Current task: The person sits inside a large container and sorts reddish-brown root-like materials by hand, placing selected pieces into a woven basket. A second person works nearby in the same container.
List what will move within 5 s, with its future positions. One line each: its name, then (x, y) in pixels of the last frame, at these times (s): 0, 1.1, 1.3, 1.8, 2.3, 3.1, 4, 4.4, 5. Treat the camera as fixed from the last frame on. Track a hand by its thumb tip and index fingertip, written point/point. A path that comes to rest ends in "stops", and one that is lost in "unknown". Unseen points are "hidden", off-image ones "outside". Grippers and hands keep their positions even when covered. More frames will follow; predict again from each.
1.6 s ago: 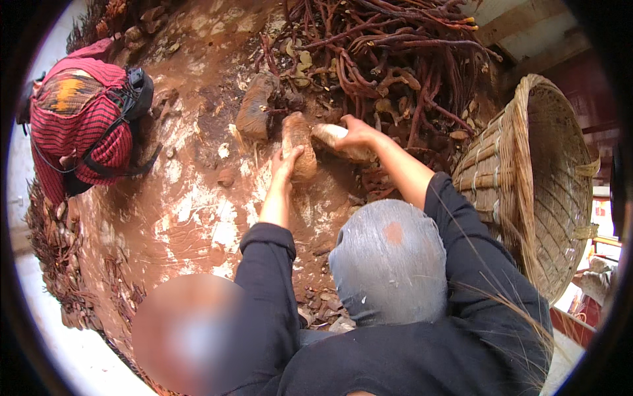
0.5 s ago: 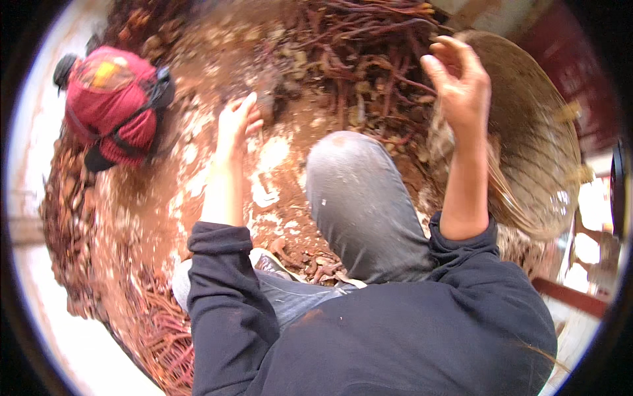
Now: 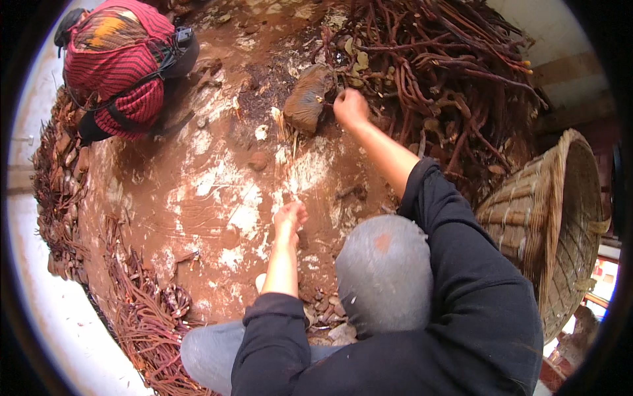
dark brown substrate bag: (309, 98) (300, 146) (317, 138) (592, 211) (585, 259) hidden hidden hidden hidden
substrate bag with yellow patch: hidden (307, 75) (307, 75) (307, 75) (307, 75) (307, 75) (315, 66) (284, 118) (596, 291)
left hand: (299, 201)/(298, 202) (306, 191)/(310, 191) (297, 194)/(299, 201) (318, 152)/(317, 146) (314, 175)/(314, 169) (261, 328)/(260, 300) (251, 340)/(253, 299) (275, 342)/(275, 305) (290, 293)/(285, 257)
right hand: (336, 98)/(341, 99) (295, 120)/(302, 116) (323, 100)/(335, 93) unknown

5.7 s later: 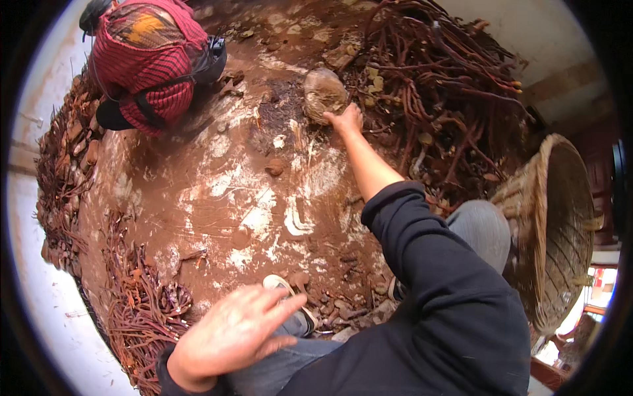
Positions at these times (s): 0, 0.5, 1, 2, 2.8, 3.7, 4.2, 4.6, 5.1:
plump pale substrate bag: (324, 95) (300, 106) (408, 85) hidden hidden hidden hidden hidden hidden
small tan substrate log: (341, 54) (341, 54) (341, 54) (341, 54) (342, 60) (380, 0) hidden hidden hidden
tapered tan substrate bag: hidden hidden hidden hidden hidden (342, 266) (342, 266) (342, 266) (322, 261)
left hand: (292, 339)/(299, 298) (271, 327)/(280, 285) (294, 310)/(296, 271) (305, 310)/(306, 271) (241, 279)/(241, 248) (282, 327)/(286, 287) (261, 313)/(256, 275) (263, 308)/(260, 270) (261, 309)/(256, 266)
right hand: (322, 114)/(351, 106) (298, 113)/(312, 115) (407, 95)/(401, 94) (356, 101)/(361, 105) (342, 70)/(325, 53) (386, 13)/outside (552, 139)/(552, 113) (334, 241)/(320, 226) (331, 255)/(318, 224)

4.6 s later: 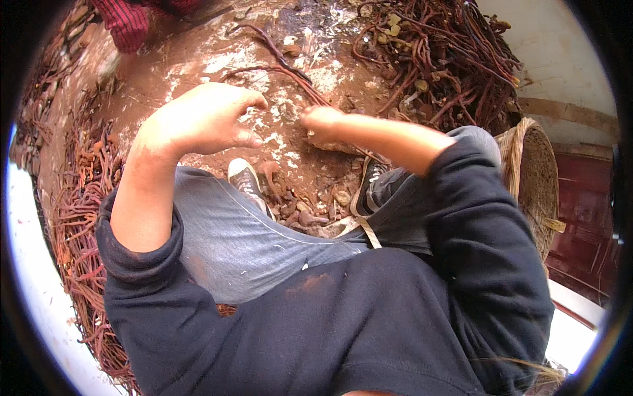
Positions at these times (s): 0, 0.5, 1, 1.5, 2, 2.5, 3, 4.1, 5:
tapered tan substrate bag: (331, 141) (310, 138) (358, 44) (577, 166) hidden hidden hidden hidden hidden
bunch of long reddish stalks: (302, 83) (302, 83) (302, 83) (302, 83) (302, 83) (287, 73) (156, 64) hidden hidden
left hand: (252, 144)/(263, 103) (249, 143)/(260, 99) (241, 115)/(247, 84) (269, 120)/(271, 94) (276, 69)/(255, 69) (295, 85)/(296, 95) (191, 56)/(194, 60) (65, 233)/(54, 237) (331, 189)/(324, 165)
right hand: (317, 138)/(306, 122) (307, 156)/(301, 124) (353, 19)/outside (592, 138)/(594, 129) (342, 29)/(344, 28) (296, 106)/(299, 99) (265, 69)/(267, 64) (411, 79)/(417, 83) (340, 119)/(373, 104)

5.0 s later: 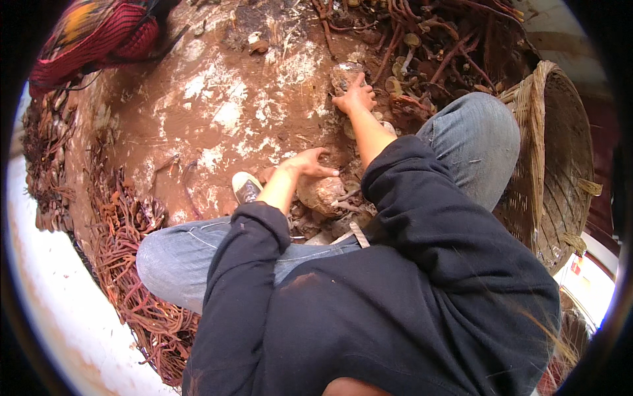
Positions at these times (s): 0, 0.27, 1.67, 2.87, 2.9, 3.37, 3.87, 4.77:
pale concrete block: hidden hidden hidden (331, 234) (331, 234) (331, 234) (309, 238) (295, 228)
left hand: (335, 180)/(328, 154) (311, 206)/(334, 181) (259, 117)/(250, 89) (198, 244)/(199, 246) (201, 243)/(202, 245) (233, 235)/(231, 238) (239, 241)/(237, 244) (191, 211)/(191, 211)

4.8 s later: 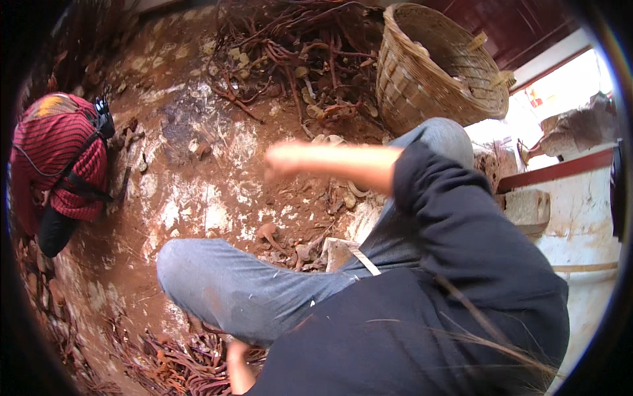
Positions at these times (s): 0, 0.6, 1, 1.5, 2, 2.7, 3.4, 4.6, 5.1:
large woven basket: (440, 69) (428, 79) (424, 91) (442, 75) stops
left hand: (243, 316)/(241, 317) (136, 229)/(134, 217) (202, 173)/(198, 171) (235, 191)/(232, 175) (237, 214)/(232, 193) (235, 208)/(230, 185) (238, 210)/(234, 190) (238, 214)/(237, 191) (243, 210)/(240, 186)
right hand: (273, 176)/(281, 173) (437, 91)/(452, 92) (466, 120)/(477, 109) (316, 74)/(310, 48) (310, 118)/(294, 102) (315, 130)/(300, 116) (312, 131)/(302, 120) (361, 177)/(339, 188) (358, 139)/(356, 136)

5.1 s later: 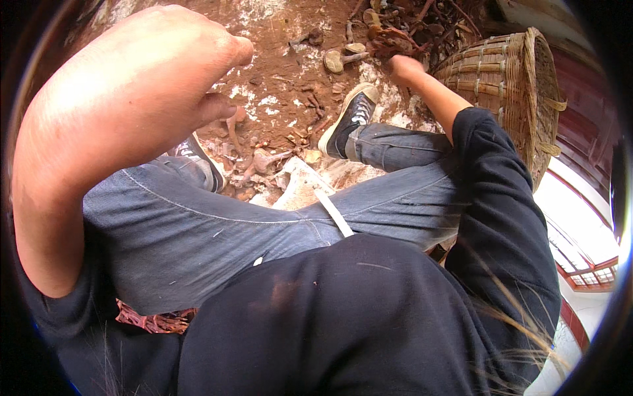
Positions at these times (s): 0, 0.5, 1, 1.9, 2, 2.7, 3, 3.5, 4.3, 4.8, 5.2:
long tan substrate log: hidden hidden hidden hidden hidden hidden hidden outside outside outside (597, 202)
left hand: (224, 102)/(240, 54) (222, 104)/(241, 58) (212, 104)/(233, 51) (234, 129)/(231, 66) (235, 128)/(231, 66) (232, 119)/(229, 59) (218, 100)/(223, 57) outside (186, 117)/(193, 55) (215, 114)/(220, 66) (237, 89)/(237, 54)
right hand: (396, 78)/(394, 73) (315, 56)/(305, 62) (307, 77)/(310, 85) (307, 193)/(286, 159) (302, 192)/(287, 159) (312, 144)/(312, 142) (272, 114)/(271, 112) outside outside outside (575, 72)/(540, 16)

